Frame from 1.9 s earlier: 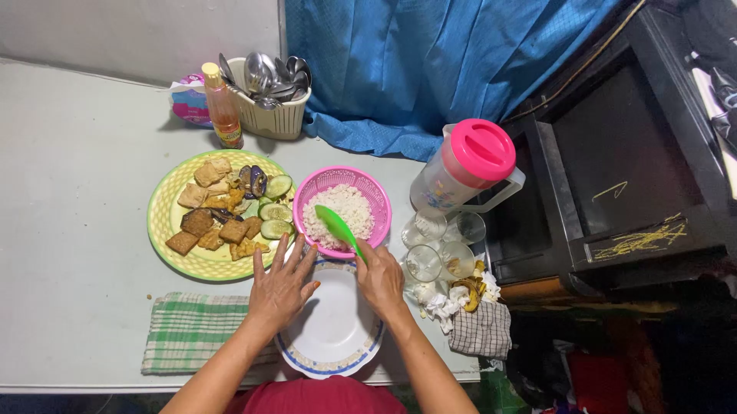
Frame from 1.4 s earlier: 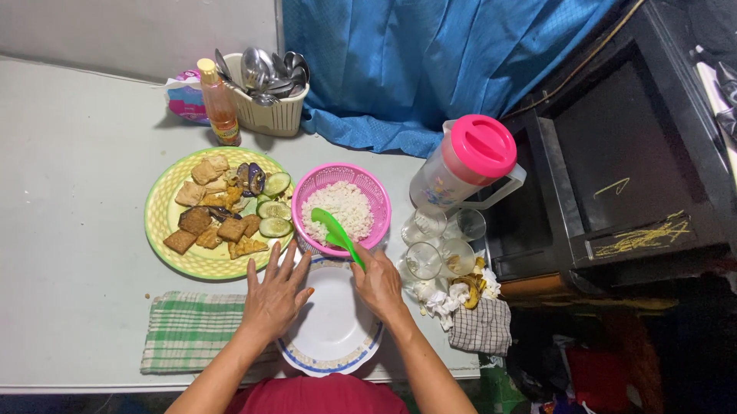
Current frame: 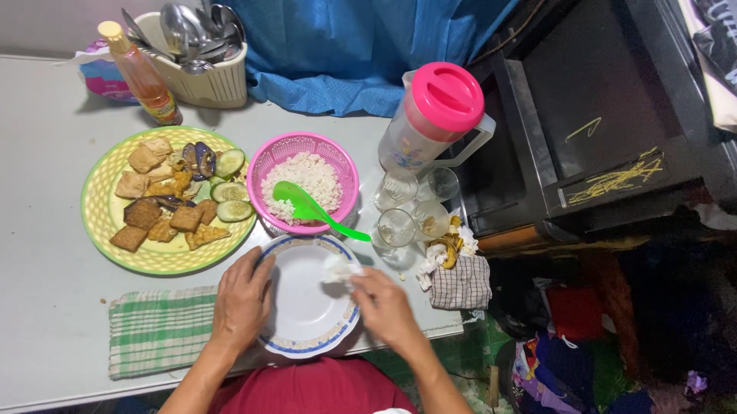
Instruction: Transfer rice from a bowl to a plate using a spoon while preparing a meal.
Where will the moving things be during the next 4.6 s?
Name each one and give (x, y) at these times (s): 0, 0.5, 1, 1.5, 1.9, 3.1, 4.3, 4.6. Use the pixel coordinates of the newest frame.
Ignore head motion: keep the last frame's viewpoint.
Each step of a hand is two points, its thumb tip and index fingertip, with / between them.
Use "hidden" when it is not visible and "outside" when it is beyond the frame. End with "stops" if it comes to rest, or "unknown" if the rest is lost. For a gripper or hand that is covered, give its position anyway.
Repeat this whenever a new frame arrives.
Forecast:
crumpled white tissue: (341, 271) (311, 274) (280, 268) (284, 258) (318, 284) (272, 253) (241, 296) (261, 303)
left hand: (267, 283)/(271, 257) (249, 293)/(246, 260) (243, 291)/(249, 251) (242, 288)/(248, 250) (238, 285)/(246, 248) (236, 295)/(248, 250) stops
right hand: (355, 292)/(348, 278) (314, 312)/(298, 280) (283, 304)/(270, 274) (295, 304)/(272, 261) (309, 315)/(308, 290) (289, 304)/(263, 260) (262, 311)/(243, 296) (282, 302)/(271, 301)

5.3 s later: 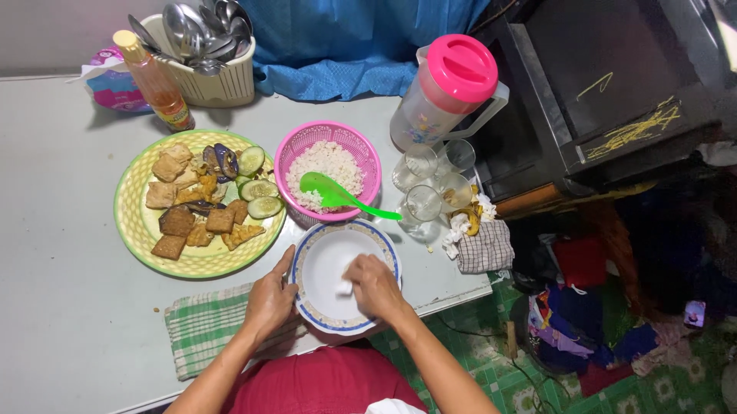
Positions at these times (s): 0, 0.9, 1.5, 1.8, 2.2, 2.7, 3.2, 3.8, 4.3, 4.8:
crumpled white tissue: (346, 286) (333, 251) (359, 294) (337, 253) (332, 303) (314, 263) (326, 278) (338, 303) (347, 277) (316, 279)
right hand: (355, 277)/(346, 283) (328, 262)/(329, 250) (373, 296)/(361, 298) (348, 255)/(338, 251) (337, 313)/(330, 312) (326, 268)/(314, 254) (344, 275)/(321, 247) (341, 314)/(341, 301) (353, 270)/(357, 260) (320, 291)/(312, 287)

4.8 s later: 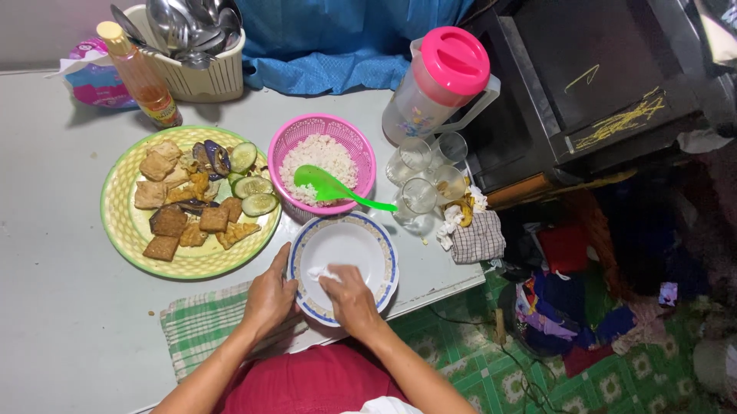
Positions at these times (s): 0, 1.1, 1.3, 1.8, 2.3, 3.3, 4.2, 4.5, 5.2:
crumpled white tissue: (324, 275) (325, 247) (358, 245) (338, 272) (324, 298) (350, 297) (337, 300) (320, 248) (319, 285)
right hand: (329, 286)/(320, 282) (332, 256)/(325, 244) (363, 253)/(364, 244) (344, 276)/(341, 269) (328, 305)/(318, 301) (349, 305)/(345, 301) (344, 301)/(334, 301) (321, 256)/(315, 254) (323, 291)/(317, 288)

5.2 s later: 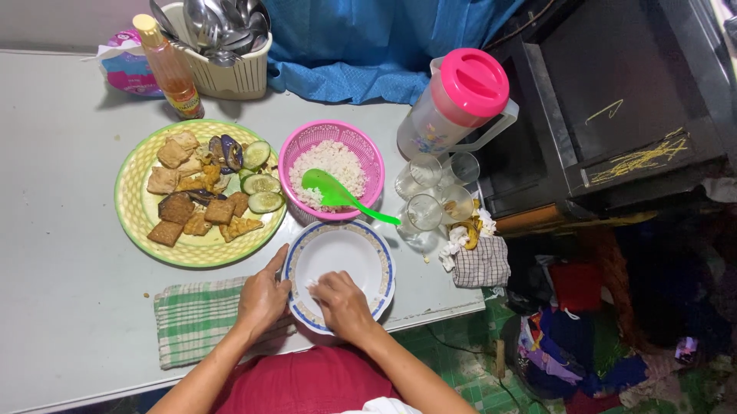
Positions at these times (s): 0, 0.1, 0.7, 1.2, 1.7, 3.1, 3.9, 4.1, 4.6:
crumpled white tissue: (313, 287) (308, 277) (348, 285) (324, 249) (294, 284) (370, 271) (356, 262) (339, 293) (327, 244)
right hand: (317, 294)/(311, 290) (312, 283)/(307, 284) (355, 293)/(348, 283) (328, 253)/(321, 254) (302, 282)/(295, 284) (367, 282)/(362, 277) (356, 271)/(351, 263) (343, 303)/(334, 298) (329, 254)/(322, 252)

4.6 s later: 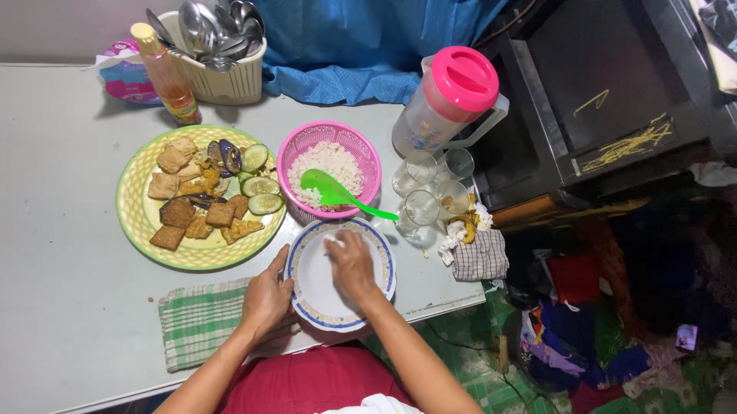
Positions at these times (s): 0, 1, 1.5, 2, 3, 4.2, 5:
crumpled white tissue: (329, 241) (324, 250) (314, 291) (368, 269) (365, 272) (385, 249) (365, 273)
left hand: (292, 282)/(291, 245) (292, 284)/(289, 248) (293, 284)/(290, 250) (295, 284)/(290, 253) (294, 285)/(288, 254) (290, 288)/(279, 256) (360, 286)/(365, 273)
right hand: (332, 251)/(325, 249) (328, 253)/(321, 252) (315, 288)/(311, 294) (371, 271)/(373, 268) (368, 274)/(372, 281) (393, 258)/(386, 249) (386, 260)/(388, 237)

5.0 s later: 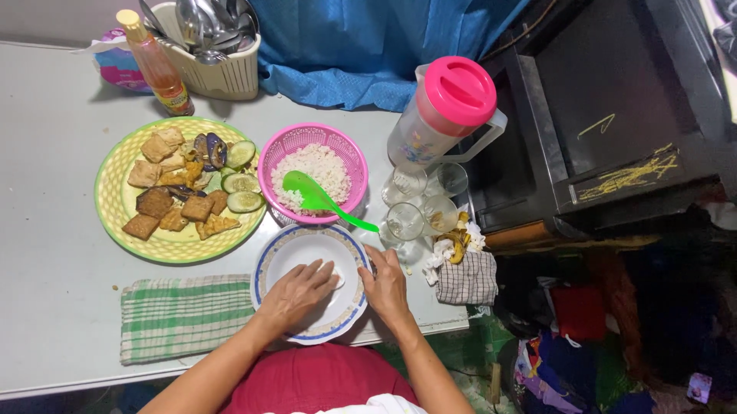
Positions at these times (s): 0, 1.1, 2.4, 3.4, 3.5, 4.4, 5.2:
crumpled white tissue: (336, 281) (308, 240) (329, 285) (337, 290) (337, 292) (346, 265) (312, 248)
left hand: (329, 294)/(336, 281) (312, 259)/(315, 260) (322, 293)/(322, 295) (333, 305)/(336, 309) (330, 303)/(332, 308) (343, 285)/(345, 282) (310, 259)/(310, 265)

